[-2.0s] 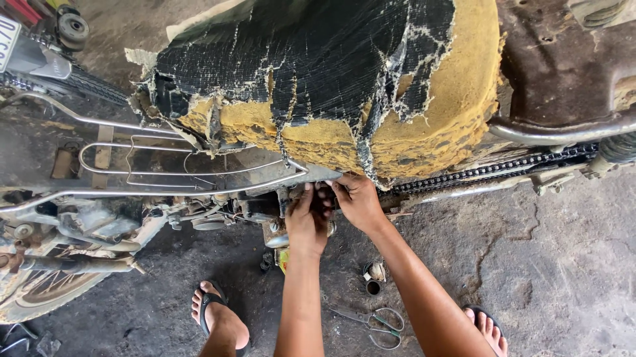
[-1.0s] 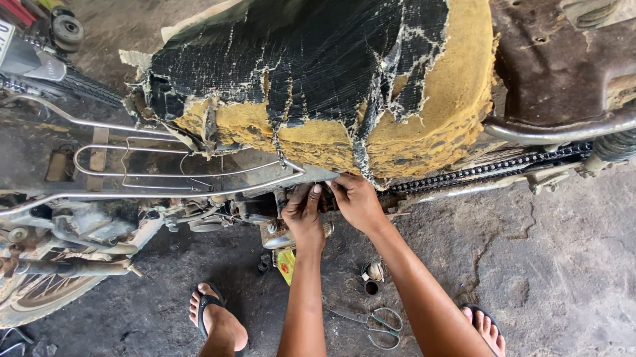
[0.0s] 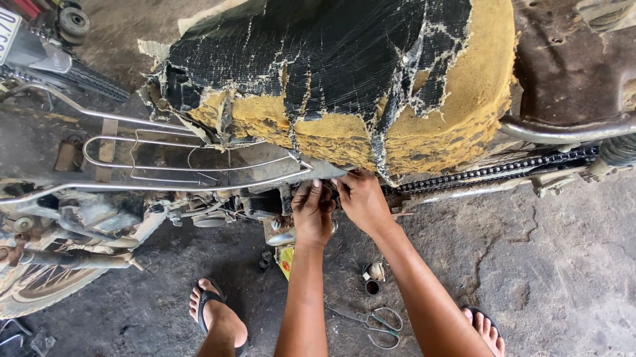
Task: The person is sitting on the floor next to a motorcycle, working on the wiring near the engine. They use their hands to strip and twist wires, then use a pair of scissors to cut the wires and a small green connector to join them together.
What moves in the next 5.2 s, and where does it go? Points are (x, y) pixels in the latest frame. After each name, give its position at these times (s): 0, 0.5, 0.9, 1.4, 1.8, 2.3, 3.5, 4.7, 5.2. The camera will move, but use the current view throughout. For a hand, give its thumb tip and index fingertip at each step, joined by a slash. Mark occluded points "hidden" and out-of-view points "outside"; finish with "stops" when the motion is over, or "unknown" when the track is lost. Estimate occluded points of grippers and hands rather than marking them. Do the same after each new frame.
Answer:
black electrical tape roll: (372, 288) (372, 288) (372, 288) (385, 282) (366, 285) (346, 254) (395, 240) (359, 197) (367, 200)
wire bundle with green connector: (329, 192) (331, 195) (344, 184) (351, 184) (360, 190) (360, 190) (360, 190) (347, 179) (349, 184)
left hand: (316, 182)/(321, 186) (322, 181)/(325, 183) (313, 180)/(318, 180) (305, 201)/(314, 198) (319, 218)/(321, 217) (336, 234)/(339, 218) (371, 238)/(376, 228) (335, 196)/(346, 191) (351, 193)/(351, 193)
right hand: (337, 182)/(336, 177) (337, 183)/(337, 179) (345, 202)/(346, 190) (378, 302)/(384, 283) (366, 286)/(372, 277) (358, 265)/(359, 242) (395, 227)/(393, 217) (366, 201)/(358, 184) (371, 209)/(364, 195)

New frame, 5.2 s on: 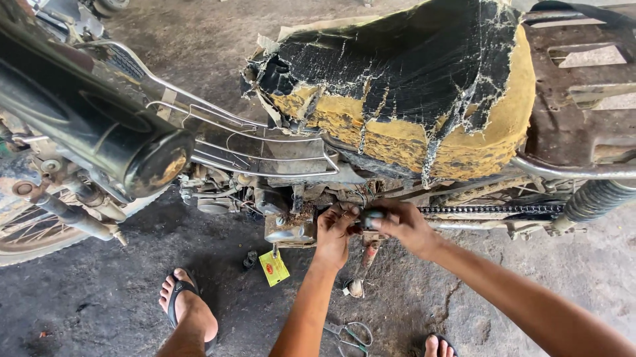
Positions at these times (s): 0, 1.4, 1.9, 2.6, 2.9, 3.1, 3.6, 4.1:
black electrical tape roll: (372, 218) (348, 198) (335, 196) (338, 194) (340, 204) (340, 208) (349, 197) (329, 191)
left hand: (354, 212)/(354, 212) (334, 192)/(334, 189) (337, 197)/(337, 190) (329, 194)/(328, 188) (328, 190)/(333, 195) (327, 189)/(333, 191) (336, 192)/(333, 191) (336, 200)/(329, 194)
right hand: (373, 227)/(365, 216) (344, 203)/(359, 208) (347, 192)/(347, 199) (345, 187)/(349, 195) (352, 194)/(355, 196) (350, 201)/(352, 198) (347, 204)/(360, 195) (349, 194)/(346, 189)

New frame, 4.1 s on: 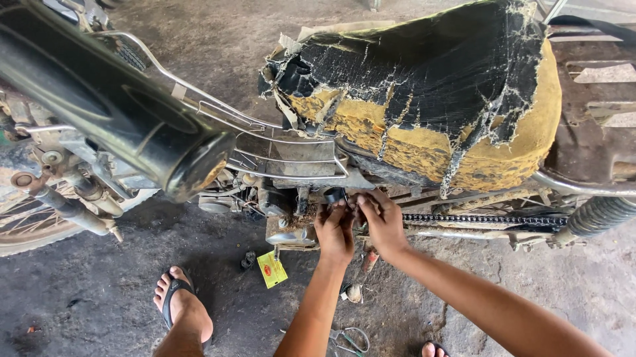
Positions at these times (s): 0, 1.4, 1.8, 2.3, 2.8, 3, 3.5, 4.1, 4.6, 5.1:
black electrical tape roll: (336, 195) hidden (343, 209) (363, 217) (381, 224) (374, 225) (375, 225) (376, 226) (369, 227) (369, 223)
wire bundle with green connector: (352, 210) (348, 216) (336, 202) (350, 220) (353, 216) (350, 216) (350, 212) (358, 219) stops
left hand: (342, 204)/(335, 197) (342, 193)/(343, 193) (335, 191)/(335, 189) (335, 191)/(332, 194) (337, 193)/(336, 192) (339, 192)/(337, 191) (369, 233)/(365, 225) (362, 228)/(362, 226) (363, 227)/(363, 224) (356, 224)/(351, 233)
right hand: (358, 199)/(354, 194) (346, 201)/(358, 199) (338, 210)/(344, 205) (320, 321)/(327, 310) (375, 227)/(376, 225) (367, 229)/(361, 224) (357, 217)/(363, 218) (382, 217)/(372, 222) (372, 223)/(373, 224) (369, 221)/(370, 221)

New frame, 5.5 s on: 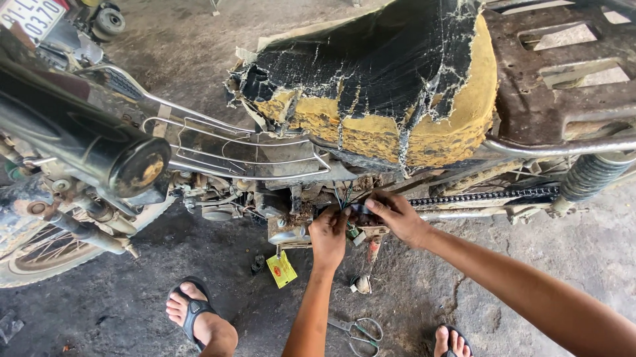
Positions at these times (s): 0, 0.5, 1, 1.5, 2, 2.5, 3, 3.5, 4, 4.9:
black electrical tape roll: (362, 210) (361, 208) (359, 209) (343, 207) (334, 214) (344, 224) (353, 212) (350, 217) (336, 207) (355, 212)
wire bundle with green connector: (347, 211) (352, 215) (348, 214) (352, 224) (353, 220) (349, 215) (344, 214) (347, 214) (351, 219) (343, 215)
left hand: (347, 212)/(348, 215) (346, 216)/(343, 207) (348, 216)/(345, 212) (344, 216)/(343, 210) (351, 219)/(351, 220) (334, 205)/(340, 210) (340, 211)/(337, 204) (339, 213)/(340, 206) (343, 222)/(335, 202) (342, 213)/(344, 209)
right hand: (368, 202)/(366, 197) (355, 208)/(358, 209) (353, 212)/(365, 218) (354, 215)/(347, 209) (344, 208)/(365, 204) (358, 199)/(364, 206) (353, 219)/(361, 211) (350, 226)/(349, 215) (344, 214)/(359, 208) (356, 220)/(352, 216)

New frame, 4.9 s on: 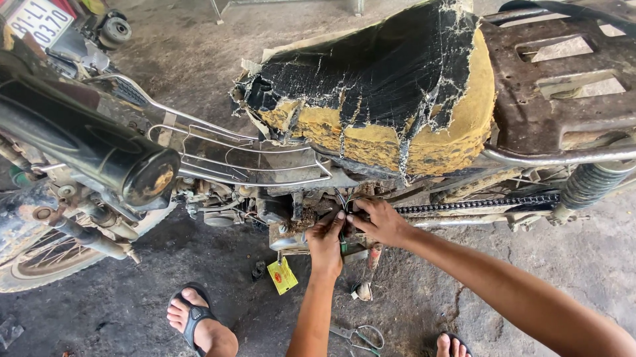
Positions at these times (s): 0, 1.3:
black electrical tape roll: (356, 215) (390, 214)
right hand: (356, 223)/(353, 219) (387, 214)/(384, 211)

